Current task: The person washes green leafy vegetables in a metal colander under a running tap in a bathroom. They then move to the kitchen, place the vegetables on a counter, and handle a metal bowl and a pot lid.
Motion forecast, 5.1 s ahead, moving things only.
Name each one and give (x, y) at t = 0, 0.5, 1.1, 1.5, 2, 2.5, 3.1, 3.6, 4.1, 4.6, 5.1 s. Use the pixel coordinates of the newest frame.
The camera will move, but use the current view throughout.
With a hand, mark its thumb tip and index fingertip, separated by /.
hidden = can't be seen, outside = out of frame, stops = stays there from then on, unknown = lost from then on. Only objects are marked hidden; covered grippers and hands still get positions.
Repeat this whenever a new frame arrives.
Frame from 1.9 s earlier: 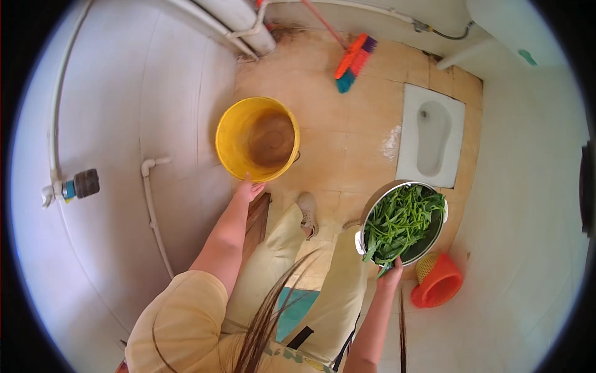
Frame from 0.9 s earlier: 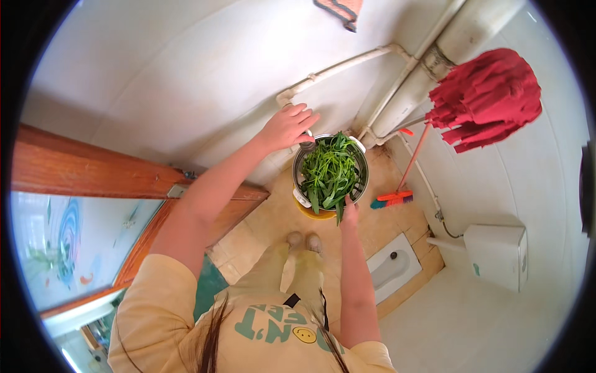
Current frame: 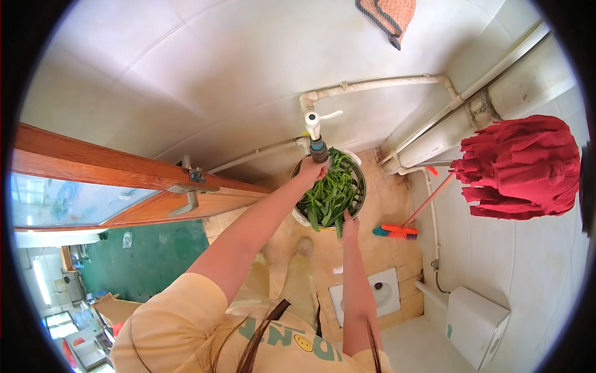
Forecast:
metal colander of leafy greens: (329, 189) (331, 179) (305, 180) (298, 201) (244, 255) (172, 284) (171, 311) (149, 328) (166, 358) (164, 361) (159, 352)
white tap with lever and nozzle: (314, 120) (314, 120) (319, 123) (308, 130) (306, 142) (321, 127) stops
empty steel bowl: hidden hidden hidden hidden (147, 355) (147, 355) (147, 355) (147, 355) (147, 355) (143, 352) (127, 344)
left hand: (326, 160)/(327, 164) (297, 174)/(295, 168) (279, 182)/(280, 181) (270, 208)/(271, 202) (218, 263)/(221, 256) (171, 301)/(172, 299) (174, 317)/(177, 317) (156, 334)/(159, 333) (169, 355)/(171, 353) (165, 359)/(170, 357) (143, 318)/(150, 311)
right hand: (347, 209)/(348, 205) (348, 201)/(347, 198) (322, 161)/(320, 155) (325, 128)/(330, 120) (284, 170)/(303, 156) (271, 278)/(279, 277) (179, 247)/(180, 242) (127, 257)/(129, 256) (135, 304)/(136, 302) (143, 340)/(146, 338) (128, 335)/(128, 333)

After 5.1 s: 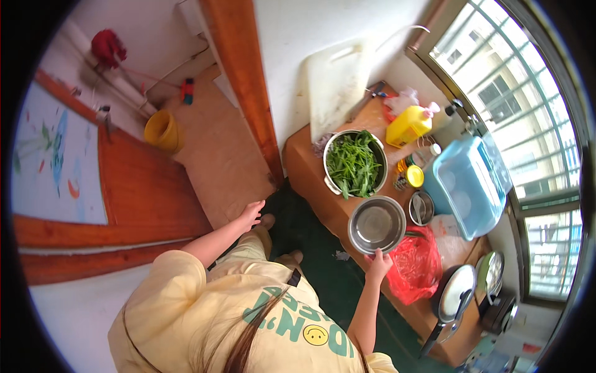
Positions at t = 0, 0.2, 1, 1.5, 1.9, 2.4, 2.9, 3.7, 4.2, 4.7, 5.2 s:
wooden door with painted glass: (93, 177) (93, 177) (84, 171) (78, 162) stops
empty steel bowl: (377, 226) (320, 225) (168, 129) (140, 98) (120, 99) (117, 104) (118, 104) (120, 101) (130, 90) (206, 63) (217, 22)
left hand: (264, 199)/(260, 200) (226, 201)/(221, 202) (141, 175)/(132, 167) (105, 97)/(97, 96) (101, 101)/(99, 106) (100, 101)/(99, 107) (98, 101)/(99, 107) (99, 102)/(97, 103) (105, 99)/(100, 99) stops
right hand: (377, 247)/(374, 249) (339, 243)/(336, 247) (188, 136)/(188, 140) (154, 99)/(155, 101) (132, 99)/(134, 101) (129, 105)/(130, 107) (131, 106)/(131, 107) (132, 102)/(132, 104) (143, 91)/(143, 93) (217, 59)/(217, 60) (216, 20)/(218, 21)

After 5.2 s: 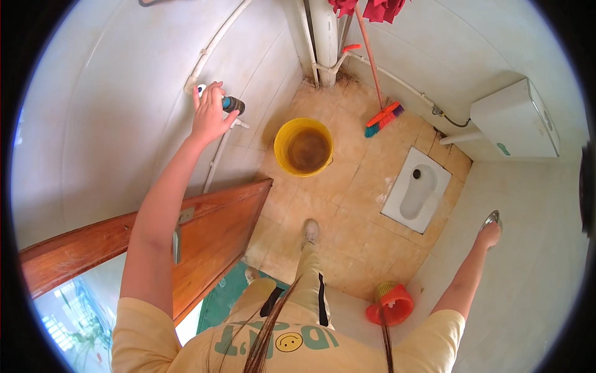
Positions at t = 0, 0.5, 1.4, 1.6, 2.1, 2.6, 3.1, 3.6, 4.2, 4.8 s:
empty steel bowl: (491, 221) (450, 246) (371, 337) (339, 351) (282, 367) outside outside outside outside outside
left hand: (234, 109)/(224, 93) (224, 113)/(211, 89) unknown
right hand: (492, 226)/(491, 227) (461, 252)/(461, 253) (366, 342)/(362, 341) (334, 347)/(331, 345) (273, 371)/(272, 371) outside (219, 371)/(220, 370) outside outside outside

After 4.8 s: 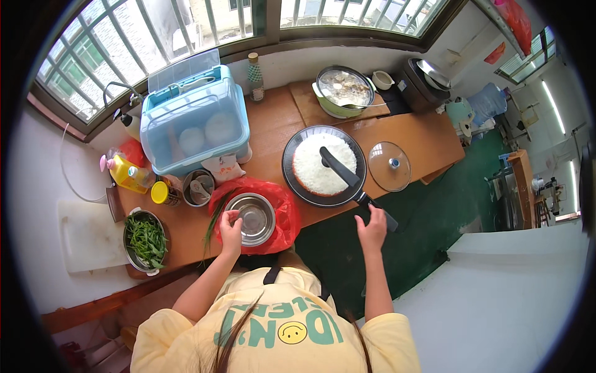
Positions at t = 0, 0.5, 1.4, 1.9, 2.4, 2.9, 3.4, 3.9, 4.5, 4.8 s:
glass pot lid: (389, 167) (389, 167) (397, 167) (413, 158) (441, 183) (410, 127) (351, 84) (346, 85) stops
white ladle: (361, 106) (361, 106) (361, 106) (361, 106) (354, 107) (351, 92) (307, 80) (289, 102) (275, 123) (269, 131)
left hand: (240, 219)/(238, 212) (241, 224)/(238, 218) (227, 240)/(225, 235) (326, 154)/(328, 147) (378, 106)/(377, 104) (364, 102)/(367, 97) (305, 80)/(304, 75) (283, 101)/(282, 93) (267, 126)/(266, 119) (262, 137)/(260, 128)
right hand: (355, 219)/(367, 209) (386, 215)/(394, 203) (400, 158)/(407, 161) (417, 149)/(423, 152) (449, 177)/(455, 177) (414, 119)/(421, 119) (350, 77)/(356, 72) (342, 77)/(350, 71) (343, 74)/(352, 72) (348, 68)/(358, 67)

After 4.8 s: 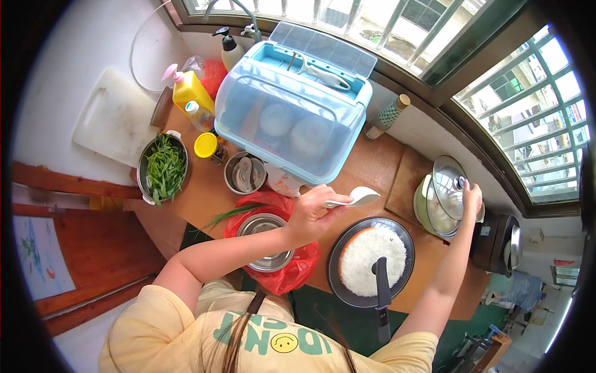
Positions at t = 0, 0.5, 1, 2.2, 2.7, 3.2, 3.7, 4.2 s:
white ladle: (355, 199) (241, 211) (228, 171) (227, 182) (335, 220) (369, 170) (358, 187) (358, 187)
small steel bowl with rice paddle: (246, 173) (246, 173) (246, 173) (234, 172) (344, 209) (366, 163) (363, 174) (363, 174)
left hand: (345, 210)/(351, 202) (234, 231)/(235, 224) (214, 172)/(214, 173) (214, 176)/(216, 176) (312, 212)/(315, 213) (355, 172)/(352, 173) (348, 204)/(347, 202) (202, 221)/(205, 214)
right hand: (466, 181)/(473, 186) (427, 287)/(432, 282) (319, 310)/(329, 304) (257, 305)/(266, 305) (287, 325)/(294, 324) (304, 341)/(308, 340) (313, 333)/(318, 331) (273, 285)/(274, 281)

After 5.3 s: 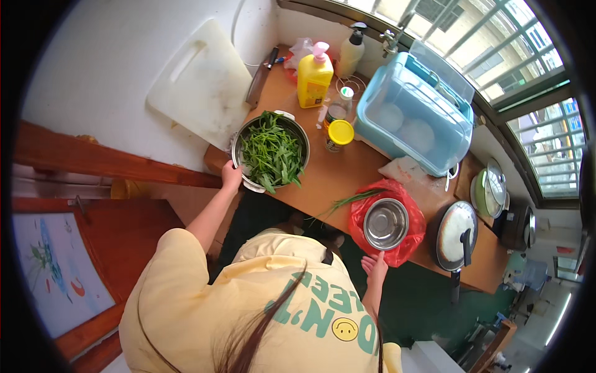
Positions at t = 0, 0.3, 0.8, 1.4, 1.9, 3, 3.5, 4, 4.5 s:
metal colander of leafy greens: (271, 151) (274, 152) (285, 175) (221, 213) (221, 212) (226, 213) (223, 217) stops
empty steel bowl: (386, 224) (390, 226) (403, 225) stops
jar with yellow lid: (339, 135) (339, 135) (339, 135) (347, 140) (378, 164) (364, 162) stops
yellow pump bottle of detergent: (315, 79) (315, 79) (315, 79) (315, 79) (315, 79) (323, 73) (307, 58) (299, 55) (299, 55)
left hand: (242, 165)/(242, 163) (245, 167)/(247, 164) (252, 199)/(254, 194) (204, 241)/(205, 237) (206, 241)/(206, 237) (210, 241)/(210, 237) (210, 244)/(209, 240) stops
right hand: (384, 251)/(372, 255) (386, 245)/(383, 246) (405, 244)/(401, 251) (329, 141)/(357, 129) (367, 161)/(392, 154) (322, 49)/(337, 51) (307, 38)/(321, 38) (287, 120)/(294, 107) (325, 100)/(350, 99)

